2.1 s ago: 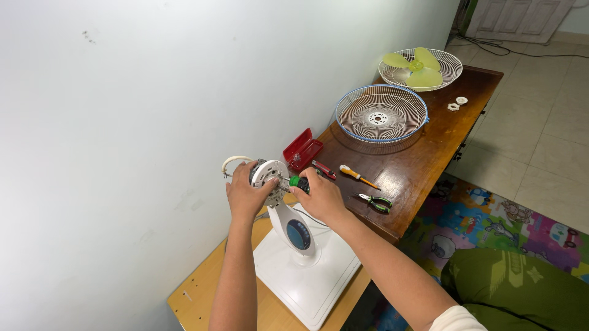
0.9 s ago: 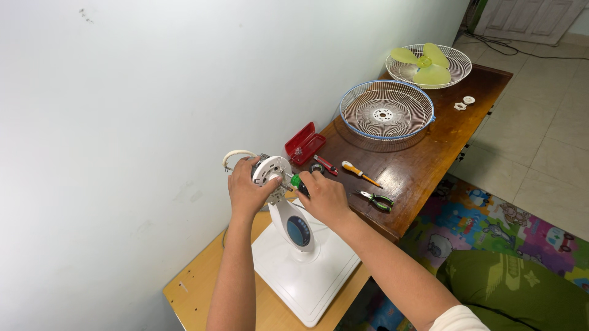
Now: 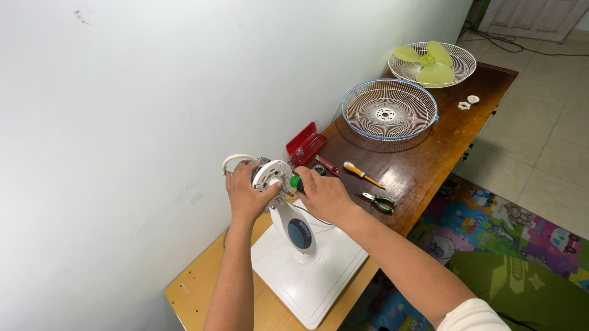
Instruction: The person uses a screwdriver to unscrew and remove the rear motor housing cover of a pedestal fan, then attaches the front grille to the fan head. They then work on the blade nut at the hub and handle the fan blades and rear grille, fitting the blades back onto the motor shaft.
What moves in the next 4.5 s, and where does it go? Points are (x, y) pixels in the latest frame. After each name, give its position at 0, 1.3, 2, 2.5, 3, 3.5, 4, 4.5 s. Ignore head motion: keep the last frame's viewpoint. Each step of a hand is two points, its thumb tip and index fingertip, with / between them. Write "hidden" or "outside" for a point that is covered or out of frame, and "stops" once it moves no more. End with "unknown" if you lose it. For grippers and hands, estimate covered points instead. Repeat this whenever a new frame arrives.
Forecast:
stubby green and black screwdriver: (297, 183) (297, 203) (294, 203) (295, 203) (298, 202) (364, 226) (444, 222) (456, 184)
left hand: (280, 186)/(258, 165) (280, 189)/(259, 166) (283, 188)/(261, 164) (283, 187)/(262, 166) (281, 186)/(260, 166) (291, 219)/(266, 204) (388, 241)/(387, 229) (395, 189)/(394, 180)
right hand: (298, 195)/(302, 173) (297, 205)/(303, 200) (290, 209)/(302, 197) (289, 215)/(304, 198) (290, 213)/(305, 200) (353, 230)/(364, 223) (432, 220)/(438, 217) (449, 184)/(454, 176)

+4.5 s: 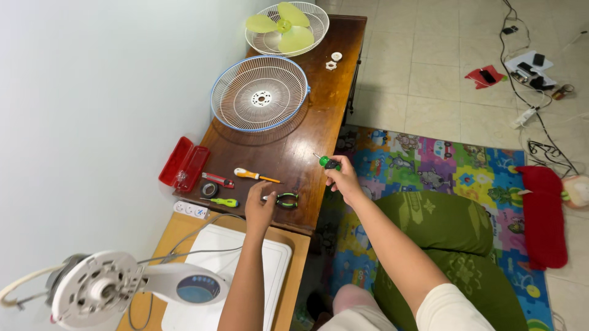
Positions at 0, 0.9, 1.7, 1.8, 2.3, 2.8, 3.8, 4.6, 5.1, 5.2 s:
stubby green and black screwdriver: (328, 163) (305, 127) (309, 120) (302, 123) stops
blue-rimmed wire fan grille: (260, 96) (260, 96) (260, 103) (261, 107) (251, 118) (234, 133) (167, 213) (138, 254) (114, 265) (113, 267)
left hand: (276, 190)/(271, 180) (268, 127)/(262, 135) (268, 131)/(266, 132) (270, 137)/(265, 138) (260, 170)/(248, 167) (233, 216)/(221, 205) (198, 323)/(170, 318) outside outside outside
right hand: (322, 166)/(326, 154) (299, 127)/(301, 120) (308, 115)/(311, 109) (309, 110)/(310, 109) (307, 104)/(304, 103) (307, 143)/(302, 135) (260, 174)/(252, 170) (208, 146)/(196, 144) (158, 139)/(143, 141) (153, 142)/(137, 144)

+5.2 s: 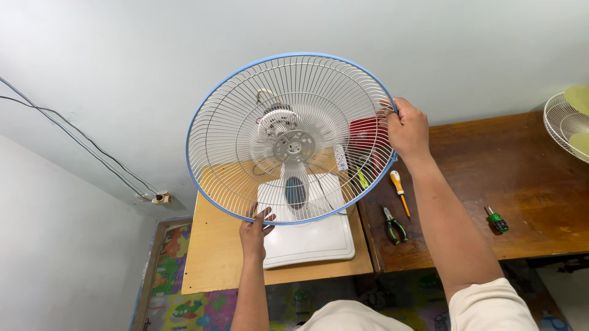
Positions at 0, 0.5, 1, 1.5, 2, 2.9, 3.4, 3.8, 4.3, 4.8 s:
blue-rimmed wire fan grille: (294, 143) (293, 142) (298, 138) (302, 138) (303, 139) (307, 149) (306, 150) (292, 142) (288, 137) (286, 139)
left hand: (261, 211)/(256, 200) (260, 214)/(258, 204) (249, 214)/(241, 202) (243, 213)/(231, 200) (245, 212)/(233, 199) (236, 202)/(232, 194) (245, 206)/(250, 200) (263, 210)/(267, 205) (287, 208)/(288, 198) (241, 206)/(238, 197)
right hand: (390, 110)/(381, 102) (391, 102)/(382, 98) (403, 117)/(398, 110) (407, 134)/(411, 126) (406, 140)/(410, 134) (412, 124)/(416, 125) (375, 72)/(375, 64) (393, 122)/(427, 97) (365, 180)/(358, 174) (370, 159)/(365, 155)

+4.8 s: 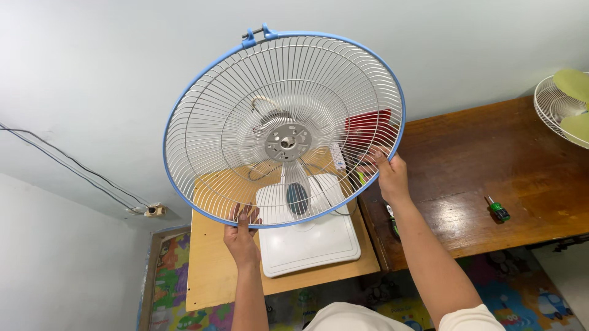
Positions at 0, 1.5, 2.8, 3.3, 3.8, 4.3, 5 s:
blue-rimmed wire fan grille: (286, 138) (282, 144) (283, 128) stops
left hand: (243, 214)/(238, 204) (248, 222)/(243, 213) (231, 196)/(228, 185) (232, 193)/(229, 183) (233, 194)/(233, 184) (234, 192)/(230, 183) (213, 181)/(213, 173)
right hand: (378, 153)/(371, 149) (374, 149)/(369, 144) (366, 139)/(360, 133) (365, 137)/(357, 134) (363, 137)/(354, 137) (362, 138)/(360, 139) (383, 118)/(376, 116)

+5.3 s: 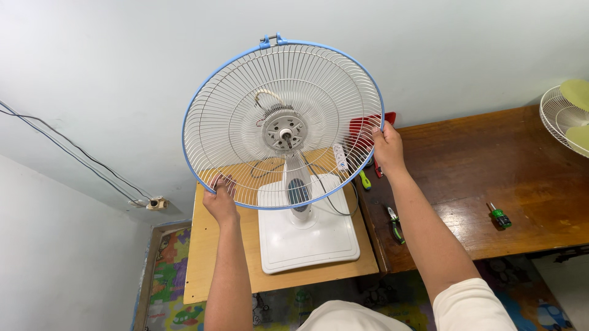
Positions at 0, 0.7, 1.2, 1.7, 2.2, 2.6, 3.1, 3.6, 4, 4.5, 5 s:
left hand: (218, 177)/(219, 170) (219, 181)/(221, 174) (218, 180)/(218, 174) (220, 180)/(213, 177) (236, 191)/(202, 186) (303, 199)/(287, 182) (356, 216)/(359, 194) (422, 242)/(437, 223) (497, 245)/(516, 228) (573, 238)/(588, 218) outside
right hand: (373, 125)/(368, 128) (371, 123)/(364, 121) (369, 122)/(365, 117) (365, 129)/(381, 109) (362, 140)/(386, 113) (346, 173)/(364, 145) (377, 204)/(396, 178) (446, 241)/(483, 224) (538, 257)/outside outside outside

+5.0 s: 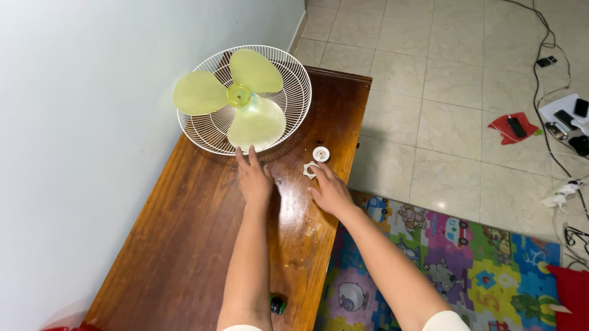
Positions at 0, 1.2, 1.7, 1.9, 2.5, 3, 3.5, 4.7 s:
stubby green and black screwdriver: (277, 303) (277, 303) (277, 303) (277, 303) (277, 303) (277, 303) hidden (268, 289)
white wire fan grille: (244, 100) (204, 186) (177, 240) stops
yellow-green three-blade fan rotor: (238, 95) (190, 177) (160, 239) (161, 242) (169, 236) stops
white star-shaped lock nut: (310, 169) (310, 169) (310, 169) (310, 169) (310, 169) (311, 190) (291, 264) outside
round white blade cap: (320, 154) (320, 154) (320, 154) (320, 154) (320, 154) (318, 162) (297, 240) outside
left hand: (267, 165)/(249, 140) (215, 248)/(210, 243) (195, 317)/(186, 307) (210, 309)/(200, 299) (320, 189)/(310, 164) (313, 198)/(312, 183) (295, 277)/(291, 263) outside/(240, 328)
right hand: (306, 187)/(309, 160) (254, 203)/(264, 180) (239, 263)/(245, 236) (253, 248)/(258, 222) (320, 166)/(323, 139) (320, 175)/(313, 154) (294, 247)/(289, 233) (268, 299)/(252, 275)

